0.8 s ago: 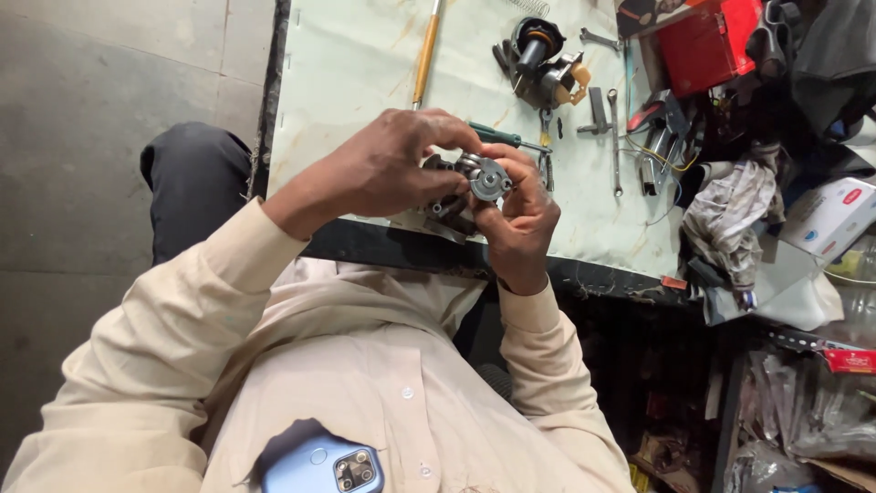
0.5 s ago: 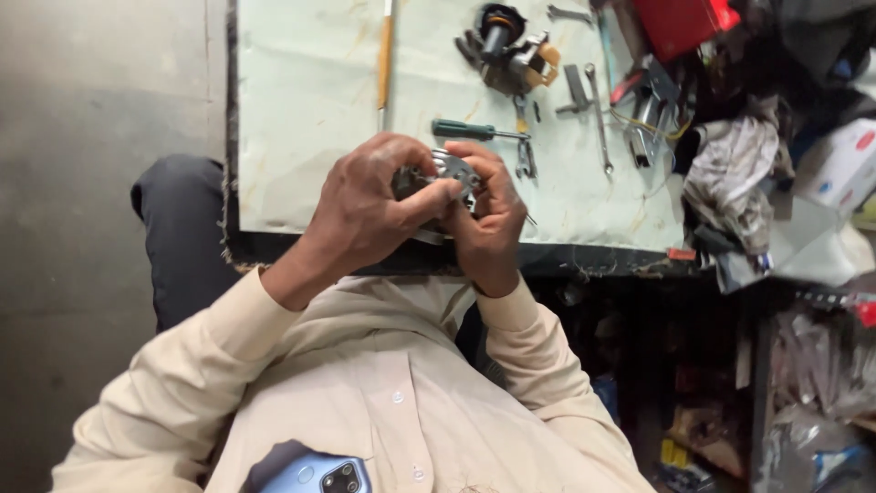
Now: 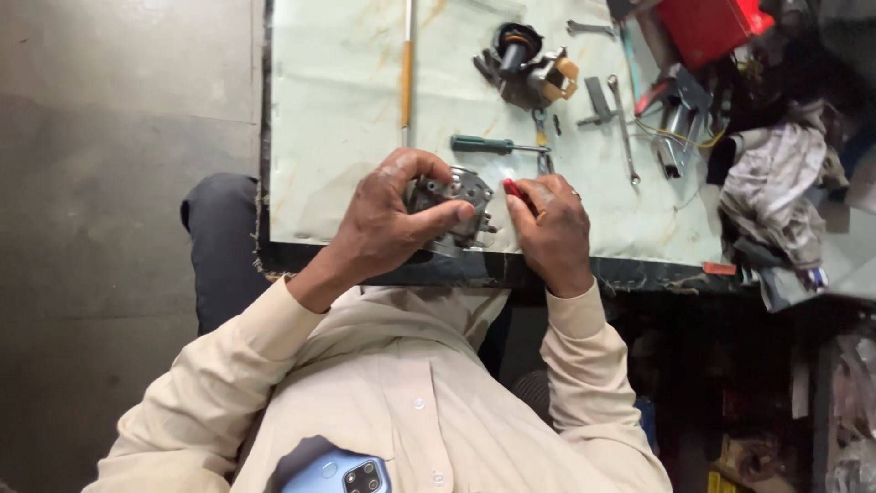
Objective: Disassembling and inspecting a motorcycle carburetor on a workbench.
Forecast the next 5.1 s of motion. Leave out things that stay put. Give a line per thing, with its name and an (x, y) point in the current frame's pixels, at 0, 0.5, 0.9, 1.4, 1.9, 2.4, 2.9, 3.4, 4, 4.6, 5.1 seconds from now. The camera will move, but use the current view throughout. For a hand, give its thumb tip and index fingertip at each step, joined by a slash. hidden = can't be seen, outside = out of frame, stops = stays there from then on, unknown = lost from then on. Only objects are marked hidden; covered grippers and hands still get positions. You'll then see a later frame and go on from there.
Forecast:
grey metal carburetor body: (453, 207) (464, 212) (474, 215) (472, 214) (471, 215) (470, 216) (468, 214) (472, 209) (469, 204) (474, 203) (471, 188)
red-handled screwdriver: (513, 189) (609, 179) (528, 151) (491, 135) (466, 130) (459, 163) (457, 131) (482, 171) (511, 215) (486, 226) hidden
left hand: (466, 213)/(444, 185) (452, 215)/(454, 169) (449, 203)/(455, 187) (452, 232)/(467, 171) (466, 236)/(472, 178) (465, 242)/(471, 184) (461, 239)/(469, 177) (455, 225)/(451, 179) (456, 223)/(455, 173) (463, 226)/(457, 175) (459, 215)/(452, 166)
right hand: (511, 197)/(516, 179) (639, 158)/(670, 120) (554, 138)/(585, 91) (512, 110)/(526, 63) (479, 95)/(480, 44) (472, 156)/(474, 119) (465, 95)/(455, 59) (451, 237)/(452, 178) (460, 227)/(458, 172) (549, 91)/(540, 57) (418, 317)/(410, 304)

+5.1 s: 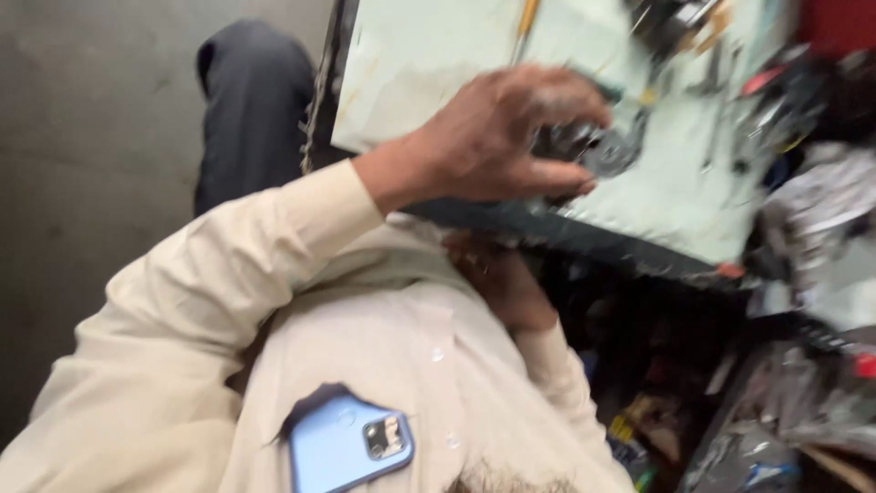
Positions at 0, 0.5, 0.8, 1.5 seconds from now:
grey metal carburetor body: (582, 148) (555, 144) (554, 151) (531, 182)
left hand: (583, 181)/(602, 122) (566, 176)/(595, 99) (558, 175)/(578, 77) (515, 119)/(500, 64)
right hand: (457, 263)/(450, 246) (451, 256)/(453, 230) (542, 226)/(541, 231) (556, 231)/(568, 232)

